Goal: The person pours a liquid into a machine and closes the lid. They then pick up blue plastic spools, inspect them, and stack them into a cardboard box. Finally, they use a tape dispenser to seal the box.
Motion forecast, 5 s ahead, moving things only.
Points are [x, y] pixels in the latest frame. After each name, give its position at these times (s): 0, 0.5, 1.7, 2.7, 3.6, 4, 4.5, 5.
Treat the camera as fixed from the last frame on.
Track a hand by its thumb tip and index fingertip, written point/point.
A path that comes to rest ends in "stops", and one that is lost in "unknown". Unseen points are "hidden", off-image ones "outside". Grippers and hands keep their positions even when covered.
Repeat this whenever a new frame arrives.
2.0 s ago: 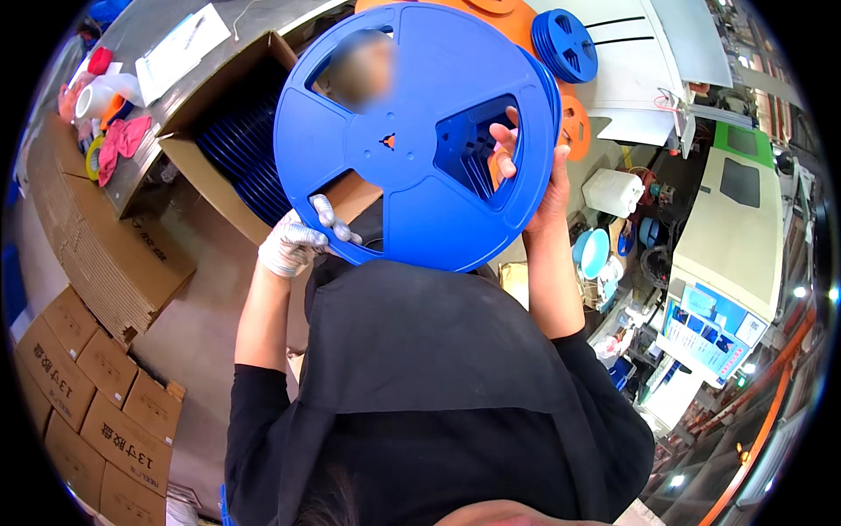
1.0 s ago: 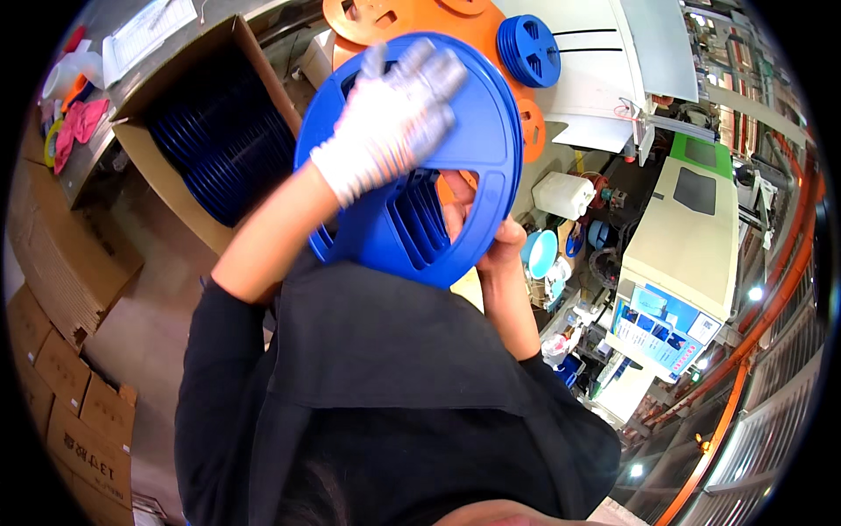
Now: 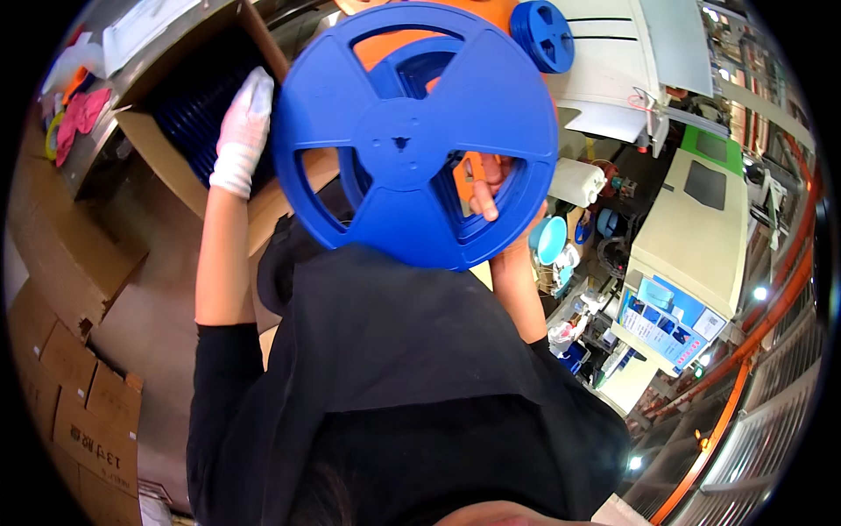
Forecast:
blue plastic spool: [413, 138] [384, 138] [439, 156] [439, 130] hidden hidden hidden hidden
blue plastic spool: [440, 145] [415, 147] [453, 180] [502, 216] [484, 169] [475, 164] [481, 153] [450, 144]
left hand: [275, 81]/[275, 66] [246, 159]/[277, 141] [311, 149]/[344, 136] [337, 124]/[355, 116] [291, 150]/[285, 140] [298, 138]/[294, 124] [340, 135]/[343, 110] [441, 163]/[418, 115]
right hand: [549, 201]/[503, 139] [536, 161]/[491, 110] [558, 214]/[536, 168] [571, 235]/[545, 221] [586, 238]/[561, 225] [587, 233]/[563, 227] [585, 228]/[559, 214] [516, 219]/[476, 187]

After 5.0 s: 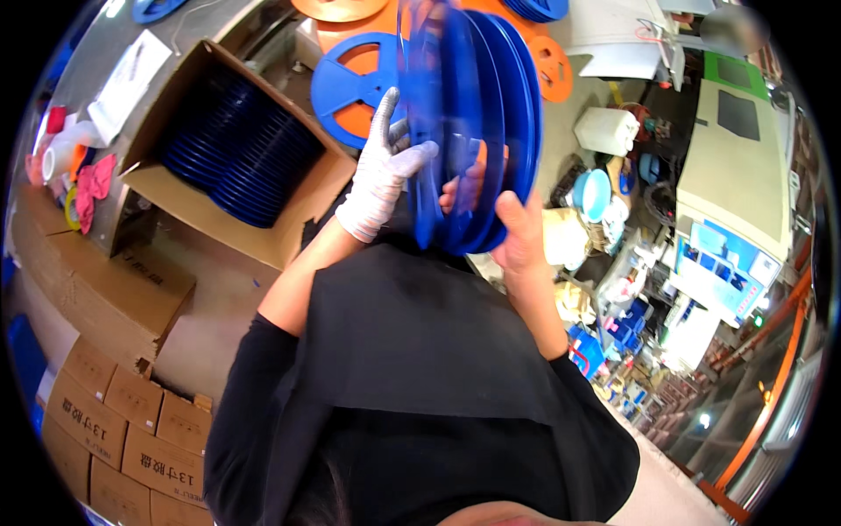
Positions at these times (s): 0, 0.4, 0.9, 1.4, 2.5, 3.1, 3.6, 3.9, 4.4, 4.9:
blue plastic spool: [436, 125] [334, 130] [343, 127] [428, 141] [481, 200] [449, 180] [413, 173] [384, 175] [233, 224] [194, 195]
blue plastic spool: [484, 131] [503, 168] [506, 172] [476, 212] [487, 272] [491, 260] [493, 242] [487, 231] [467, 226] [451, 221]
left hand: [433, 147]/[403, 101] [300, 164]/[379, 117] [316, 167]/[387, 120] [407, 161]/[451, 159] [465, 199]/[493, 223] [424, 177]/[473, 191] [388, 181]/[449, 176] [359, 181]/[415, 162] [242, 216]/[238, 212] [197, 191]/[203, 188]
right hand: [520, 195]/[476, 164] [562, 177]/[530, 165] [573, 177]/[543, 165] [553, 224]/[529, 216] [533, 271]/[519, 264] [538, 265]/[517, 258] [542, 250]/[520, 245] [542, 236]/[519, 232] [531, 222]/[511, 219] [518, 214]/[498, 214]

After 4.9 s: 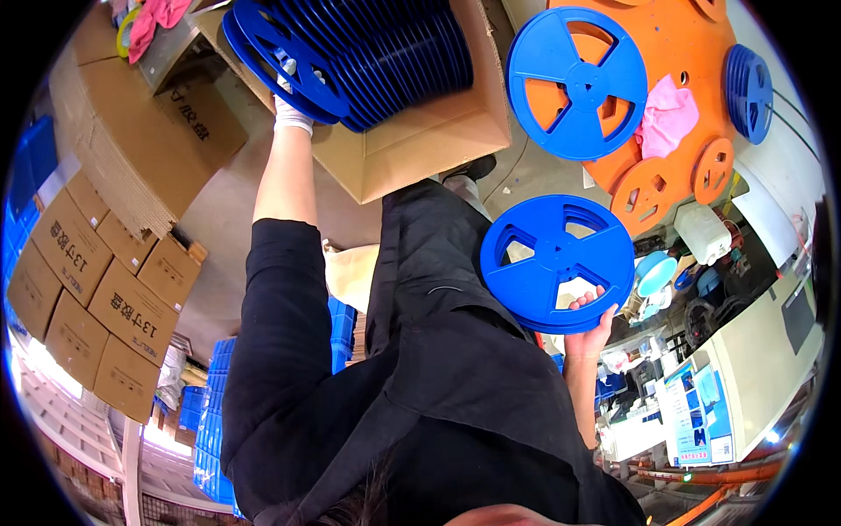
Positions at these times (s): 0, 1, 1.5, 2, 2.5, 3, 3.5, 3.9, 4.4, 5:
blue plastic spool: [557, 260] [618, 271] [601, 272] [595, 284] [593, 280] [582, 271] [607, 256] [608, 282] [620, 278] [534, 201]
blue plastic spool: hidden hidden hidden hidden hidden hidden hidden hidden [669, 329] [610, 298]
left hand: [292, 62]/[302, 58] [428, 118]/[437, 110] [610, 323]/[648, 312] [596, 325]/[633, 320] [580, 318]/[619, 311] [528, 273]/[545, 259] [516, 235]/[533, 211] [580, 263]/[598, 255] [586, 291]/[588, 207] [473, 224]/[562, 228]
right hand: [617, 304]/[600, 286] [646, 369]/[643, 353] [640, 372]/[627, 360] [634, 377]/[617, 369] [636, 371]/[619, 363] [629, 359]/[622, 349] [646, 351]/[639, 336] [651, 364]/[636, 343] [650, 383]/[628, 317] [644, 332]/[631, 314]

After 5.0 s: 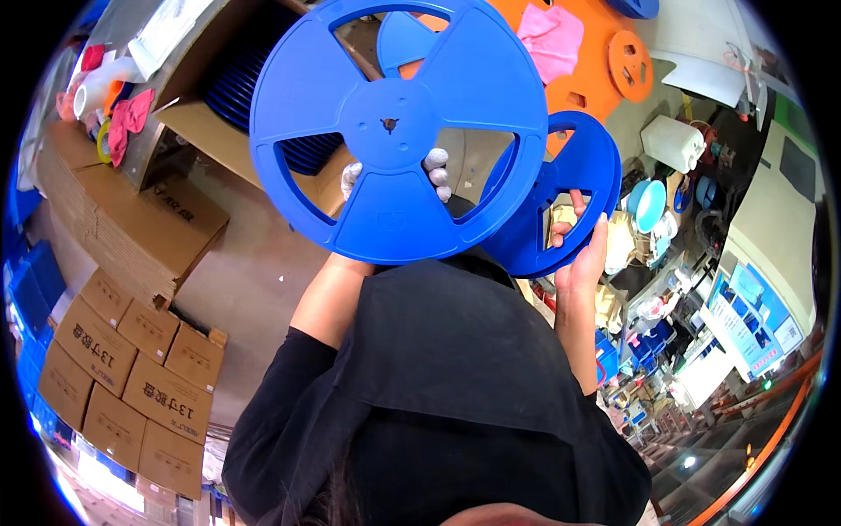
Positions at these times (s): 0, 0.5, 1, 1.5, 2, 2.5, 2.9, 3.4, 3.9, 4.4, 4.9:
blue plastic spool: [396, 126] [384, 125] [337, 128] [253, 170] [239, 139] hidden hidden hidden hidden hidden hidden
blue plastic spool: [552, 197] [545, 188] [528, 171] [517, 160] [518, 166] [527, 139] [509, 119] [503, 152] [530, 171] [617, 162] [539, 124]
left hand: [356, 160]/[436, 138] [357, 158]/[427, 135] [319, 162]/[374, 125] [266, 167]/[275, 160] [243, 138]/[254, 133] [291, 189]/[303, 186] [289, 133]/[292, 120] [483, 151]/[489, 134] [478, 216]/[485, 217] [498, 247]/[497, 237] [531, 157]/[533, 135]
right hand: [606, 214]/[582, 203] [595, 206]/[574, 199] [588, 182]/[565, 183] [576, 165]/[556, 169] [574, 176]/[553, 178] [616, 183]/[598, 185] [632, 197]/[609, 206] [617, 214]/[593, 228] [624, 242]/[608, 256] [670, 258]/[656, 260] [602, 279]/[565, 188]

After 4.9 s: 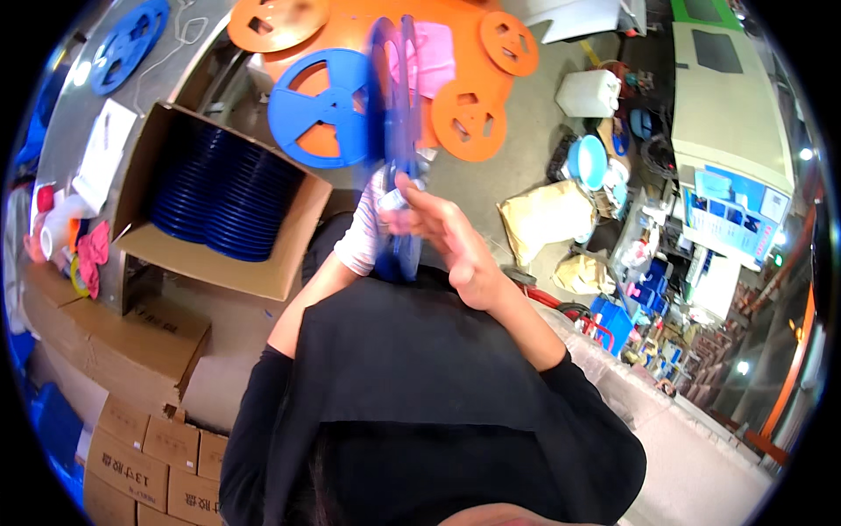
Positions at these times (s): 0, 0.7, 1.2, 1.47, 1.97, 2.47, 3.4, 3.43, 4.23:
blue plastic spool: [393, 147] [318, 174] [271, 199] [222, 271] [190, 257] [185, 241] hidden hidden hidden
blue plastic spool: [328, 108] [328, 108] [328, 108] [328, 108] [328, 108] [328, 108] [336, 108] [337, 106] outside
left hand: [406, 176]/[411, 155] [287, 212]/[362, 182] [259, 230]/[308, 192] [227, 265]/[240, 256] [193, 252]/[200, 250] [187, 269]/[184, 265] [277, 282]/[271, 278] stops
right hand: [482, 252]/[426, 191] [522, 185]/[497, 171] [491, 169]/[466, 163] [458, 172]/[435, 172] [438, 177]/[419, 181] [419, 182]/[407, 188] [349, 179]/[343, 165] [355, 178]/[347, 166] [432, 27]/[437, 12]

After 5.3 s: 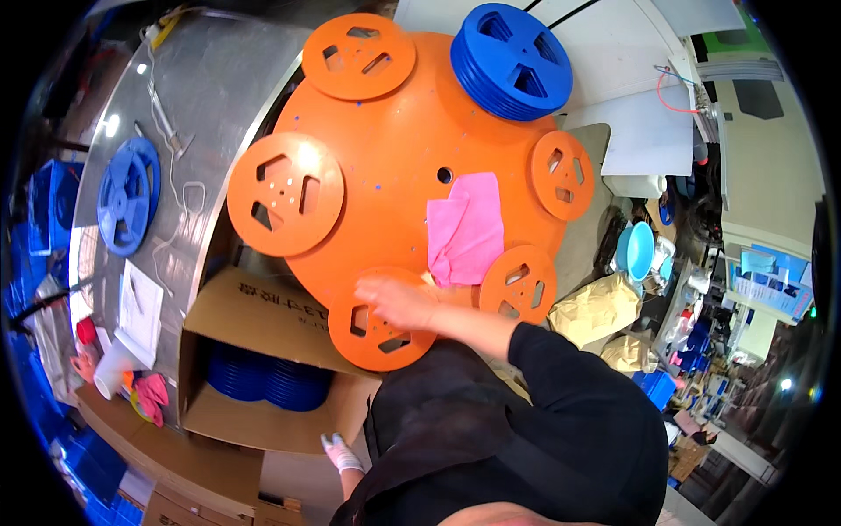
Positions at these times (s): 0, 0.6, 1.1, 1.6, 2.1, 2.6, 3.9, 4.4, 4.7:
open cardboard box: [273, 366] [274, 367] [317, 382] [315, 399] [313, 380] [307, 380] [289, 397] stops
left hand: [334, 433]/[323, 432] [302, 424]/[299, 421] [326, 437]/[319, 433] [332, 454]/[327, 450] [343, 438]/[339, 434] [343, 439]/[338, 434] [326, 445]/[318, 435] stops
right hand: [380, 308]/[361, 290] [312, 330]/[316, 320] [367, 347]/[369, 333] [405, 381]/[417, 374] [402, 365]/[407, 357] [400, 370]/[406, 362] [335, 385]/[332, 378] [350, 354]/[349, 349] [357, 338]/[356, 335]

